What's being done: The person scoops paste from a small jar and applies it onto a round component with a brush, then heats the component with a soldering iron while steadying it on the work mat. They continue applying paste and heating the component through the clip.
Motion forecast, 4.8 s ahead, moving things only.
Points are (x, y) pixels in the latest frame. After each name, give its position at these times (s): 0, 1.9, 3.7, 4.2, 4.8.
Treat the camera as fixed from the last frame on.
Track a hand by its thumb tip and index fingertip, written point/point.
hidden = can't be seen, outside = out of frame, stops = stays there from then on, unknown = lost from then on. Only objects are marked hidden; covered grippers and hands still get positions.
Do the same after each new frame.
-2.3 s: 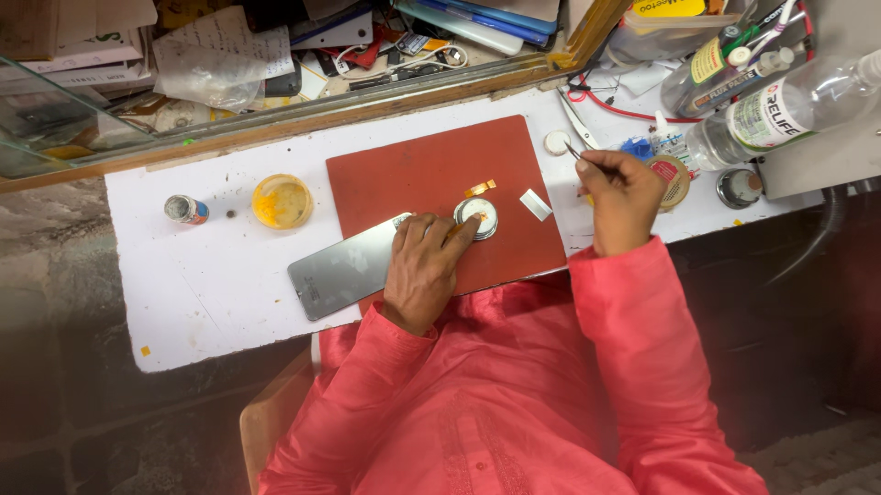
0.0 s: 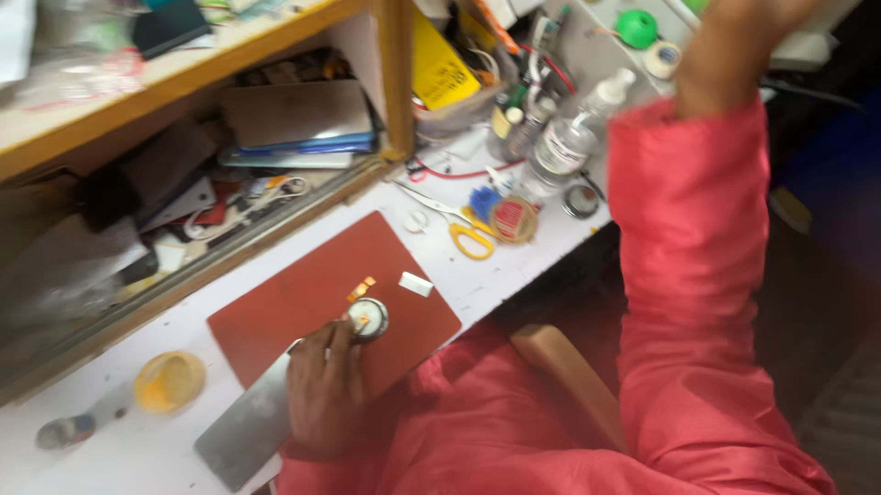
right hand: outside (861, 3)/(851, 15) unknown

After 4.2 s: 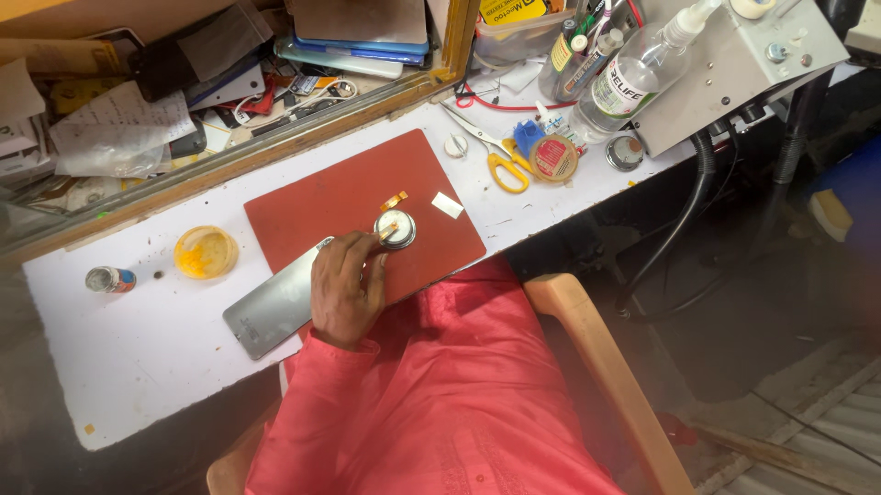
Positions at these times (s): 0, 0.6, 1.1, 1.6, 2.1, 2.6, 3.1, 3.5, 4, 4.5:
black soldering iron: hidden (786, 256) (667, 243) (494, 214) (436, 210) (256, 234) (399, 164) (549, 179) outside (855, 110)
left hand: (381, 257)/(375, 236) (383, 256)/(375, 237) (373, 257)/(368, 241) (375, 256)/(369, 237) (390, 252)/(379, 234) (397, 255)/(380, 232) (397, 250)/(376, 226) (383, 253)/(367, 229) (366, 257)/(353, 231) (359, 256)/(347, 233)

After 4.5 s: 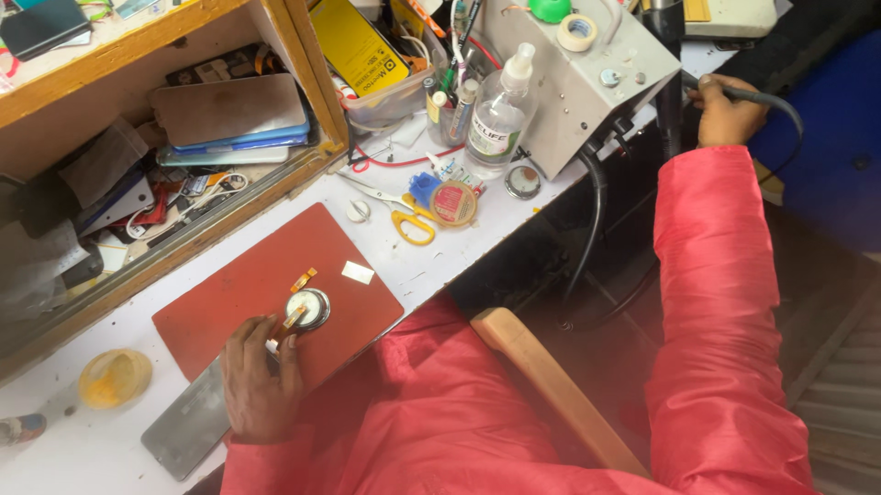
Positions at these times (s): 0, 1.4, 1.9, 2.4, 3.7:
left hand: (291, 337)/(273, 317) (311, 330)/(293, 314) (310, 332)/(292, 314) (299, 336)/(281, 317) (294, 337)/(275, 317)

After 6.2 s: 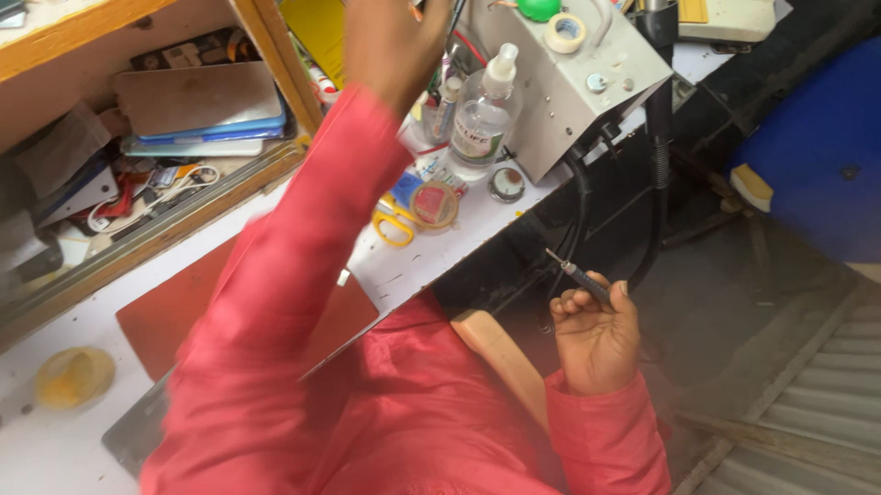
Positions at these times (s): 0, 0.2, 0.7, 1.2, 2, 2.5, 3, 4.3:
black soldering iron: (592, 286) (543, 283) (343, 340) (354, 341) (381, 326) (396, 319) (397, 318) (409, 301)
small yellow solder wire spool: hidden (332, 233) (313, 364) (309, 362) (291, 382) (278, 369) (285, 372) (293, 366)
left hand: outside (336, 243)/(325, 234) (300, 382)/(297, 363) (319, 378)/(305, 360) (312, 387)/(282, 392) (300, 364)/(266, 379) (309, 365)/(275, 379) (314, 360)/(282, 371)
right hand: (623, 284)/(596, 277) (579, 300)/(559, 280) (326, 387)/(326, 338) (334, 375)/(332, 337) (375, 348)/(372, 321) (418, 300)/(383, 311) (417, 297)/(385, 313) (425, 281)/(402, 294)

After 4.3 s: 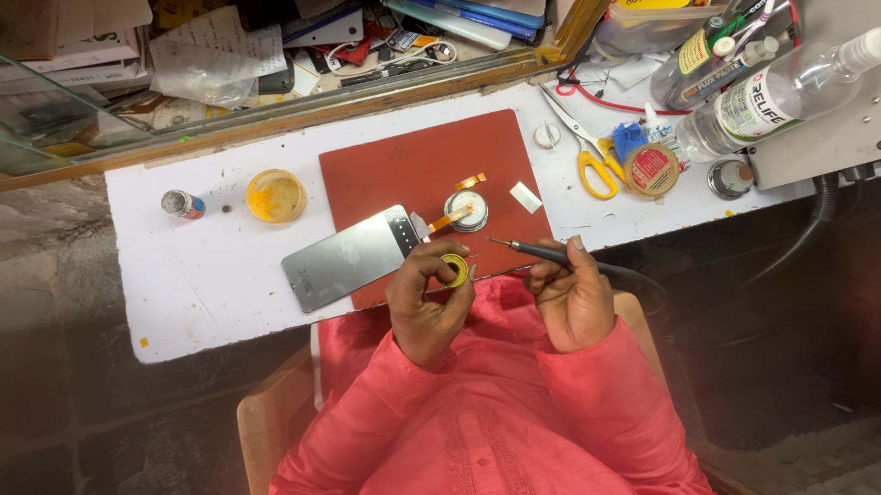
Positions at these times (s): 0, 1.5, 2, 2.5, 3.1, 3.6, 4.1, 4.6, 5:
black soldering iron: (553, 256) (541, 260) (542, 260) (542, 261) (564, 252) (570, 247) (557, 253) (543, 261) (531, 260)
small yellow solder wire spool: (453, 269) (448, 261) (449, 260) (449, 261) (254, 246) (192, 245) stops
left hand: (470, 273)/(446, 270) (465, 261)/(442, 263) (465, 260)/(442, 263) (465, 261)/(442, 263) (279, 242)/(251, 247) (218, 244)/(188, 253) (443, 248)/(435, 228) (448, 234)/(458, 217) (447, 237)/(460, 216)
right hand: (580, 244)/(549, 246) (565, 247)/(536, 249) (565, 247)/(536, 250) (564, 247)/(535, 251) (594, 242)/(561, 241) (602, 240)/(575, 235) (570, 256)/(565, 242) (534, 264)/(542, 248) (515, 255)/(523, 244)

